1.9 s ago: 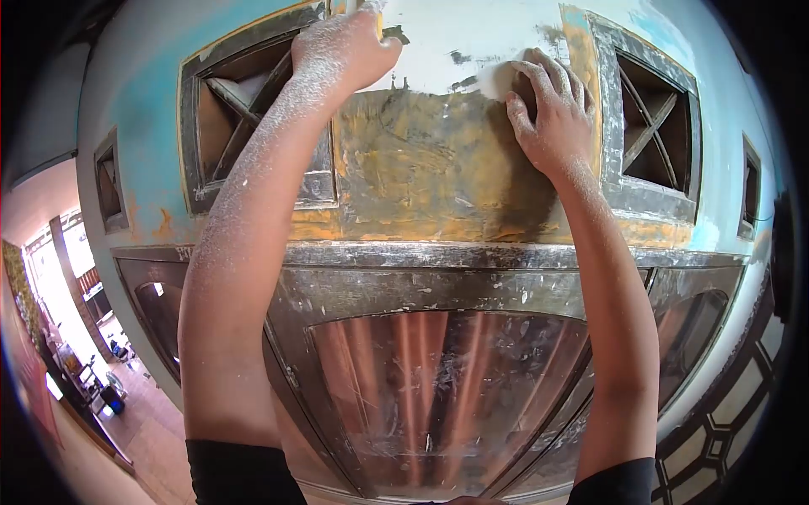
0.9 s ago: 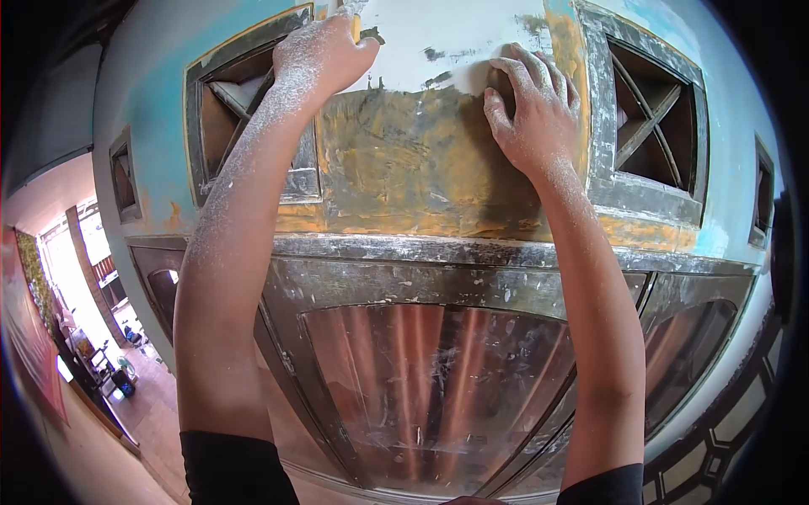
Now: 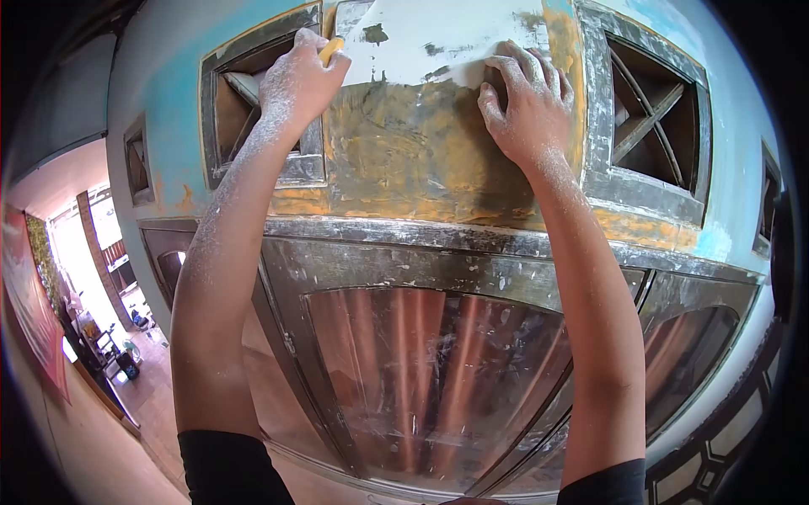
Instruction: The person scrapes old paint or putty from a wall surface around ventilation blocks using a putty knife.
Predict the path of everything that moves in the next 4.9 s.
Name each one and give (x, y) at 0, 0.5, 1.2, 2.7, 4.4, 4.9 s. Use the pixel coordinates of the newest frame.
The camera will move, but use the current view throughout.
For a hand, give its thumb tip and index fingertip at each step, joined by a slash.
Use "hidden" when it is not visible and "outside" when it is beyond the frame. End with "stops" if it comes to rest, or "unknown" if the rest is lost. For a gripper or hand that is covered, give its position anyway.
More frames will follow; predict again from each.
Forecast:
putty knife with yellow handle: (341, 34) (345, 17) (323, 24) hidden hidden hidden
left hand: (341, 54)/(315, 45) (345, 37)/(318, 24) (321, 43)/(299, 38) outside outside outside
right hand: (489, 87)/(495, 59) (490, 87)/(494, 59) (491, 86)/(494, 60) (486, 104)/(486, 63) (492, 138)/(495, 98) (498, 149)/(500, 105)

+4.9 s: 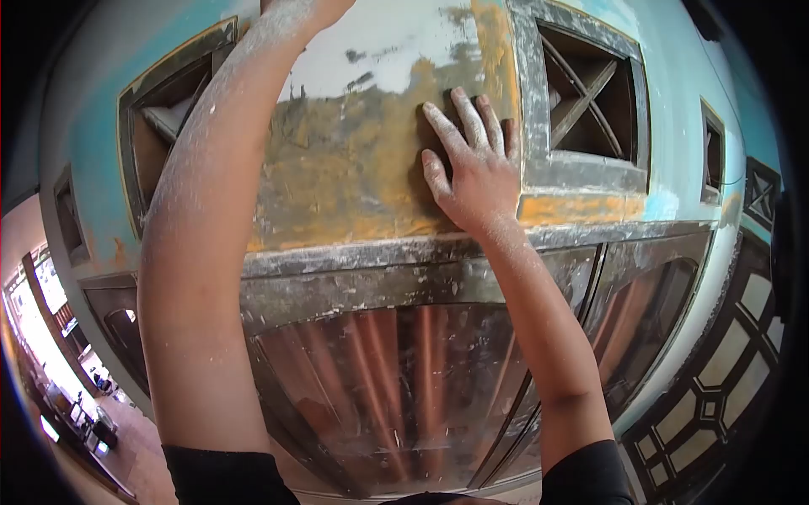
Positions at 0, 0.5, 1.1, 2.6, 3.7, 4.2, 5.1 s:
putty knife with yellow handle: hidden (317, 85) (323, 164) (458, 134) (489, 59) (472, 33) (429, 53)
left hand: outside (313, 124)/(296, 106) (326, 203)/(307, 186) (331, 166)/(332, 115) (328, 160)/(326, 106) unknown
right hand: (432, 153)/(430, 106) (433, 160)/(435, 113) (434, 166)/(436, 120) (487, 180)/(479, 152) (497, 94)/(509, 75) (477, 64)/(492, 49) (448, 91)/(456, 59)

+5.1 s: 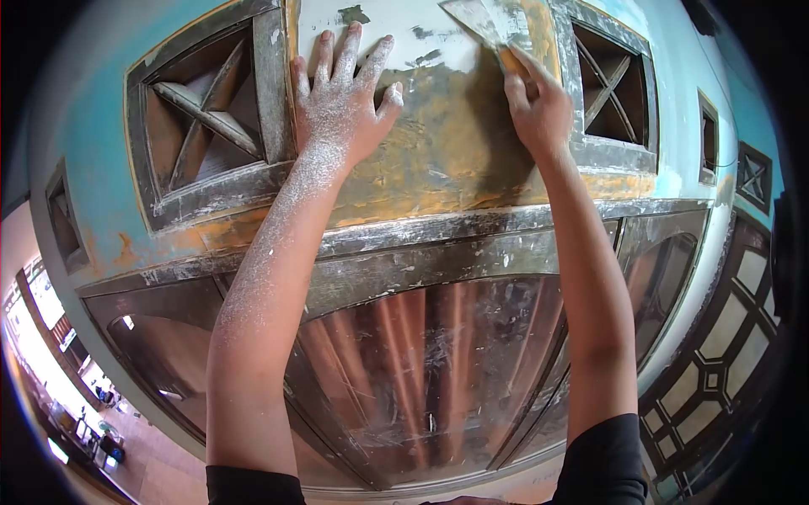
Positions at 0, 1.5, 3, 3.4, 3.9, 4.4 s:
putty knife with yellow handle: (490, 39) (452, 26) (527, 9) (564, 8) (612, 35) (610, 33)
right hand: (509, 76)/(514, 48) (455, 49)/(471, 33) (520, 23)/(539, 21) (567, 25)/(579, 23) (622, 54)/(625, 47) (617, 40)/(617, 34)

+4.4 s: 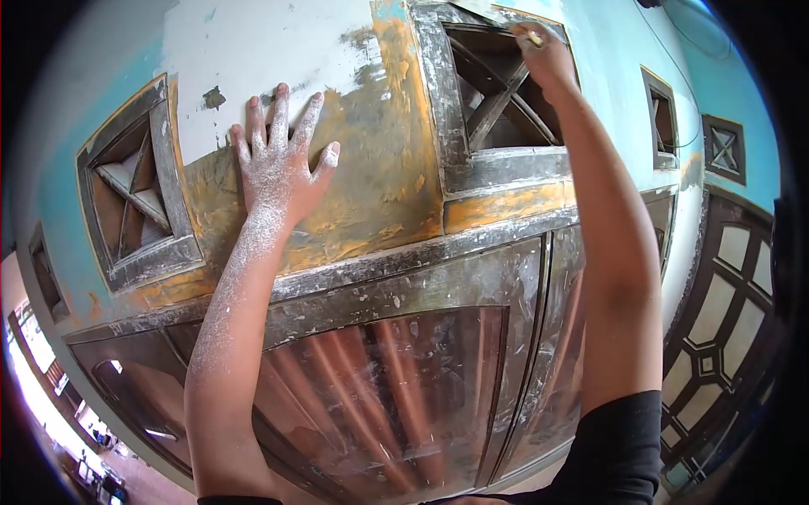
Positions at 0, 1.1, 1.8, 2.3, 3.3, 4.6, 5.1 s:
putty knife with yellow handle: (506, 27) (525, 11) (496, 5) (491, 7) (478, 6) (475, 16) (428, 17)
right hand: (513, 31)/(516, 25) (533, 10)/(546, 12) (514, 9)/(524, 7) (500, 6)/(514, 9) (487, 16)/(498, 11) (488, 26)/(495, 22) (436, 27)/(450, 21)

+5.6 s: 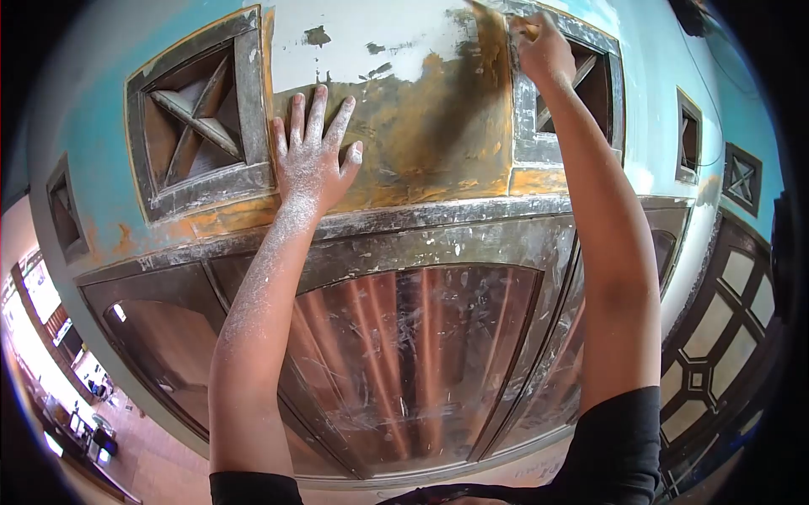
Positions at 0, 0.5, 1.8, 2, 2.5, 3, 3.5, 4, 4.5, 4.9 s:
putty knife with yellow handle: (501, 16) (470, 60) (381, 93) (411, 90) (291, 96) (288, 83) (291, 56) (294, 33) (298, 13) (289, 20)
right hand: (514, 23)/(531, 21) (489, 88)/(492, 66) (400, 123)/(407, 101) (415, 126)/(416, 104) (422, 81)/(429, 48) (423, 76)/(431, 47) (426, 78)/(433, 49) stops

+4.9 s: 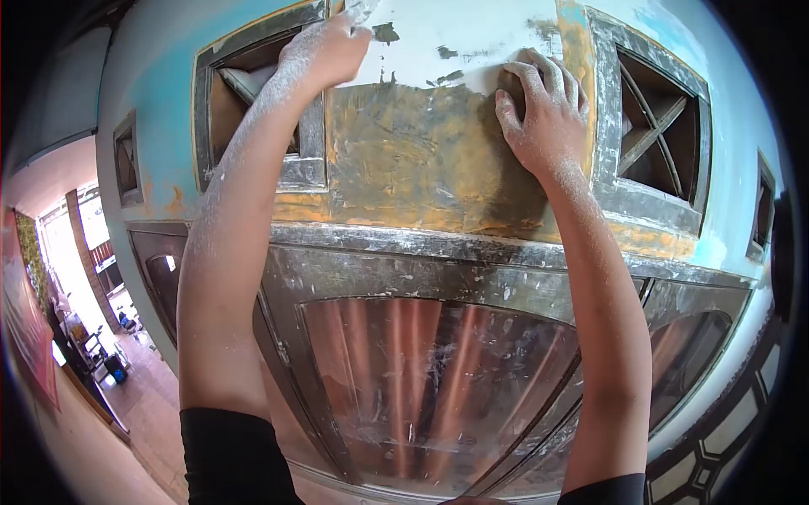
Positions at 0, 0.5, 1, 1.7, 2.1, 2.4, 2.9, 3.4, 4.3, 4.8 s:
putty knife with yellow handle: (358, 14) (355, 19) (347, 39) (358, 151) (353, 122) (354, 116) (373, 121) (413, 143) (450, 124) (451, 107)
left hand: (364, 33)/(350, 22) (360, 36)/(346, 27) (352, 61)/(342, 42) (371, 186)/(357, 134) (366, 159)/(354, 108) (365, 152)/(352, 101) (380, 144)/(365, 100) (427, 158)/(403, 100) (404, 178)/(404, 126) unknown
right hand: (505, 94)/(512, 65) (506, 92)/(514, 63) (505, 95)/(508, 57) (484, 236)/(508, 195) (484, 238)/(507, 198) (483, 240)/(508, 200) (482, 257)/(503, 212) (426, 205)/(434, 162) (450, 165)/(455, 130) (451, 145)/(458, 113)

